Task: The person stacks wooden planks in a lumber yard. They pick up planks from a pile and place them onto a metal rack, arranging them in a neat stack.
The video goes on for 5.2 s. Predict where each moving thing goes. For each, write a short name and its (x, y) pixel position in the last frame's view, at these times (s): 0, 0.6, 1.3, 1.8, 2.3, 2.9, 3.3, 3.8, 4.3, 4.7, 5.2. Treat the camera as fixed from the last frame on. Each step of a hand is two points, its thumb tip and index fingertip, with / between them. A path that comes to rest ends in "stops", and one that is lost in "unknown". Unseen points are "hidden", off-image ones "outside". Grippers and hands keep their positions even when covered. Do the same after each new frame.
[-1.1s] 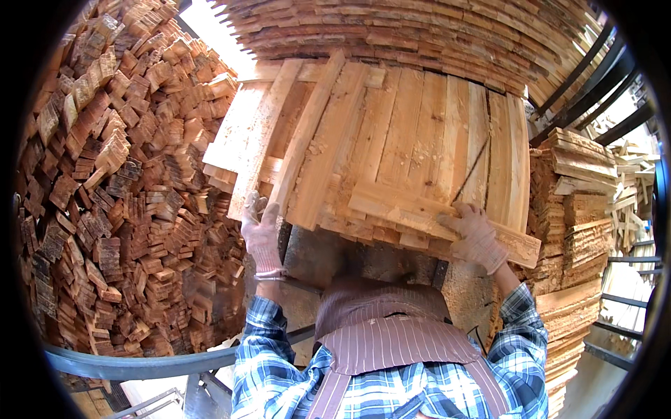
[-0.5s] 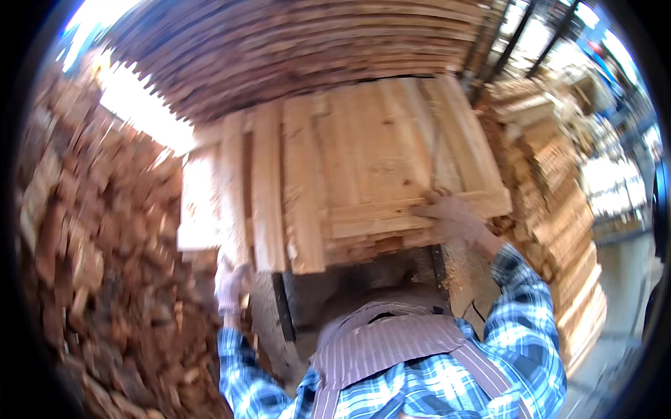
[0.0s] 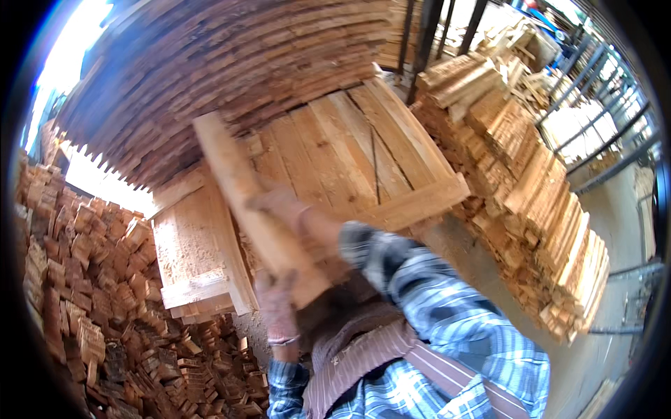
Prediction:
narrow wooden plank: (226, 241) (226, 241) (226, 241) (226, 241) (226, 241) (226, 241) (226, 241) (226, 241) (234, 229) (224, 241) (187, 251)
wooden plank with rough knots: (255, 262) (255, 262) (255, 262) (255, 262) (255, 262) (255, 262) (255, 262) (255, 262) (238, 226) (196, 249) (179, 249)
wide pale wooden plank: (259, 212) (352, 140) (343, 125) (390, 163) (378, 218) (387, 206) (375, 226) (369, 227) (382, 215) stops
golden wooden plank: (390, 216) (390, 216) (390, 216) (373, 219) (365, 298) (332, 154) (351, 135) (329, 115) stops
left hand: (293, 273)/(286, 271) (265, 235)/(235, 225) (260, 238)/(234, 227) (368, 246)/(354, 211) (354, 349)/(330, 316) (358, 209)/(329, 185) (344, 220)/(330, 202) (346, 216)/(332, 202) (207, 231)/(198, 227) (202, 245)/(198, 240) (170, 254)/(169, 248)
right hand: (246, 203)/(246, 189) (367, 149)/(352, 130) (364, 128)/(344, 114) (420, 166)/(395, 148) (403, 224)/(383, 208) (325, 185)/(313, 147) (364, 149)/(345, 134) (338, 133)/(324, 118) (279, 227)/(276, 196) (232, 249)/(231, 220) (192, 252)/(203, 229)

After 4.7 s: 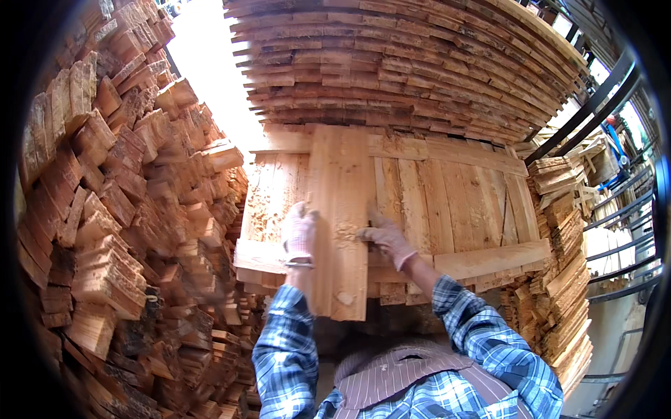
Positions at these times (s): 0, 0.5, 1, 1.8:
narrow wooden plank: (323, 218) (258, 204) (254, 197) hidden
wooden plank with rough knots: (351, 221) (284, 207) (276, 202) hidden
left hand: (311, 212)/(304, 204) (247, 200)/(248, 193) (240, 200)/(240, 196) (446, 234)/(442, 218)
right hand: (361, 235)/(364, 205) (281, 212)/(300, 193) (273, 208)/(285, 194) (473, 325)/(482, 311)

